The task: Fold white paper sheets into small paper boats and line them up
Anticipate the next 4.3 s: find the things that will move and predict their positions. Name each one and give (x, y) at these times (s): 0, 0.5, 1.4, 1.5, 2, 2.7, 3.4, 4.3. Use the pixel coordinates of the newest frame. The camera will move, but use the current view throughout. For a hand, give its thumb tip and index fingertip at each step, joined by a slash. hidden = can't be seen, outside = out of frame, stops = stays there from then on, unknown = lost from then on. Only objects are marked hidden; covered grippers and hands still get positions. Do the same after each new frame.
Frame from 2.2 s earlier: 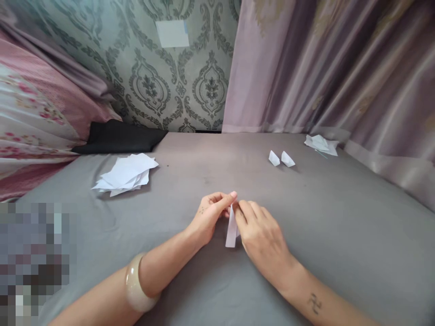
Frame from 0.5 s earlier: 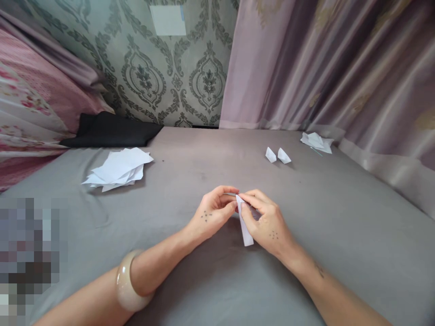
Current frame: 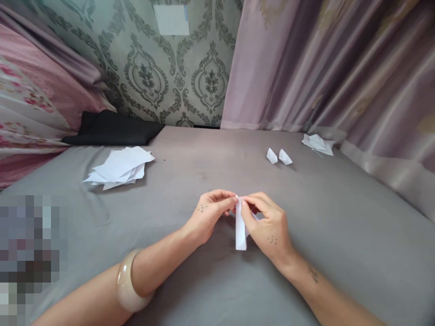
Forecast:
partly folded white paper: (241, 225) (237, 225) (236, 229) (236, 229) (244, 226) (245, 227) (256, 226) (248, 206)
left hand: (240, 200)/(238, 201) (238, 201)/(236, 204) (237, 199)/(234, 201) (236, 198)/(233, 201) (244, 199)/(241, 204) (244, 199)/(240, 205) (244, 211)/(255, 212) (245, 198)/(244, 196)
right hand: (245, 203)/(238, 203) (244, 204)/(239, 206) (244, 215)/(232, 209) (244, 215)/(230, 209) (242, 203)/(236, 205) (242, 204)/(239, 211) (246, 205)/(250, 210) (248, 201)/(249, 211)

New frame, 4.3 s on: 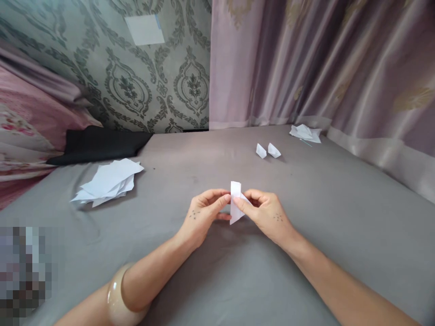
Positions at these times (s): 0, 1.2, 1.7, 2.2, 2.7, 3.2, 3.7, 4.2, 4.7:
partly folded white paper: (237, 204) (230, 208) (229, 208) (231, 207) (233, 208) (231, 214) (232, 216) (230, 219) (234, 219)
right hand: (235, 198)/(238, 208) (234, 198)/(229, 195) (233, 200)/(223, 191) (230, 196)/(227, 193) (232, 193)/(228, 197) (227, 201)/(231, 194) (229, 197)/(231, 196) (235, 204)/(223, 200) (232, 196)/(228, 200)

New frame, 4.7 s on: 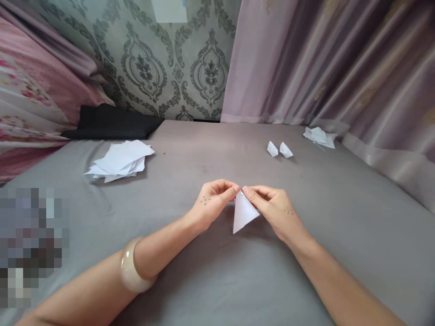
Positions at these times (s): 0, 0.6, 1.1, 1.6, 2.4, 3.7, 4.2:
partly folded white paper: (244, 211) (237, 213) (260, 206) (260, 209) (244, 199) (236, 194) (233, 193)
left hand: (243, 187)/(241, 193) (240, 188)/(235, 194) (246, 192)/(245, 199) (247, 194)/(245, 200) (245, 196)/(245, 197) (229, 196)/(234, 186) (233, 193)/(240, 186)
right hand: (244, 188)/(238, 192) (239, 193)/(236, 197) (260, 187)/(260, 193) (261, 189)/(261, 197) (251, 185)/(247, 189) (243, 198)/(236, 184) (245, 200)/(239, 188)

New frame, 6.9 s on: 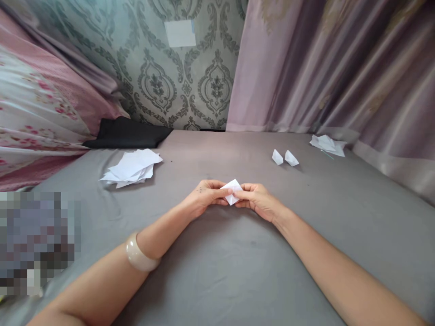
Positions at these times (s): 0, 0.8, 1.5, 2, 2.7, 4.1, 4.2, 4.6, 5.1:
partly folded white paper: (232, 192) (234, 192) (239, 183) (235, 187) (232, 188) (234, 196) stops
left hand: (236, 190)/(235, 190) (233, 186)/(227, 193) (235, 186)/(232, 187) (232, 186)/(229, 187) (225, 189)/(227, 191) (229, 199)/(227, 202) (228, 198)/(227, 202) (225, 195)/(227, 200) (225, 192)/(224, 198)
right hand: (232, 193)/(229, 192) (231, 199)/(228, 196) (234, 187)/(232, 184) (237, 183)/(236, 181) (242, 188)/(234, 190) (241, 204)/(235, 200) (241, 202)/(237, 202) (243, 197)/(240, 201) (242, 193)/(242, 199)

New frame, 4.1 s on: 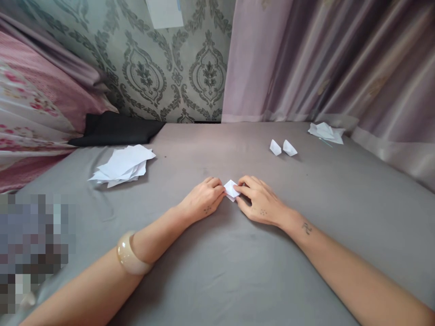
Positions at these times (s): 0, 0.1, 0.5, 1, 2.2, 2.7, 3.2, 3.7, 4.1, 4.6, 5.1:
partly folded white paper: (231, 190) (231, 190) (231, 190) (232, 190) (233, 191) (231, 190) (228, 189) (229, 191) (235, 193) (237, 196) (234, 179)
left hand: (226, 193)/(225, 196) (225, 192)/(225, 196) (223, 189)/(224, 194) (223, 186)/(222, 193) (222, 186)/(224, 186) (224, 193)/(230, 195) (215, 196)/(218, 199) (213, 187)/(222, 188) (214, 185)/(222, 185) (224, 179)/(227, 181) (228, 183)/(228, 185)
right hand: (239, 198)/(232, 194) (239, 196)/(235, 196) (241, 190)/(237, 194) (240, 186)/(240, 192) (240, 185)/(246, 191) (240, 195)/(227, 191) (231, 194)/(229, 197) (234, 188)/(228, 182) (239, 191)/(241, 188) (240, 193)/(240, 195) (234, 185)/(236, 182)

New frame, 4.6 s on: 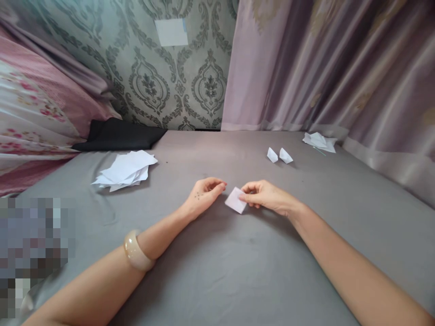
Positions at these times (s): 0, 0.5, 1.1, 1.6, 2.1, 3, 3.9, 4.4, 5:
partly folded white paper: (237, 200) (234, 185) (232, 192) (231, 191) (231, 191) (231, 188) (228, 191) stops
left hand: (224, 184)/(227, 186) (228, 188)/(228, 190) (228, 198)/(225, 200) (224, 192)/(224, 196) (224, 192)/(221, 197) (226, 196)/(231, 198) (217, 200)/(221, 202) (226, 193)/(222, 198) (233, 198)/(233, 190)
right hand: (239, 198)/(239, 200) (234, 190)/(236, 187) (240, 198)/(236, 200) (239, 191)/(238, 198) (237, 192)/(242, 199) (239, 200)/(226, 194) (234, 198)/(228, 190) (237, 193)/(235, 190) (238, 197)/(230, 196)

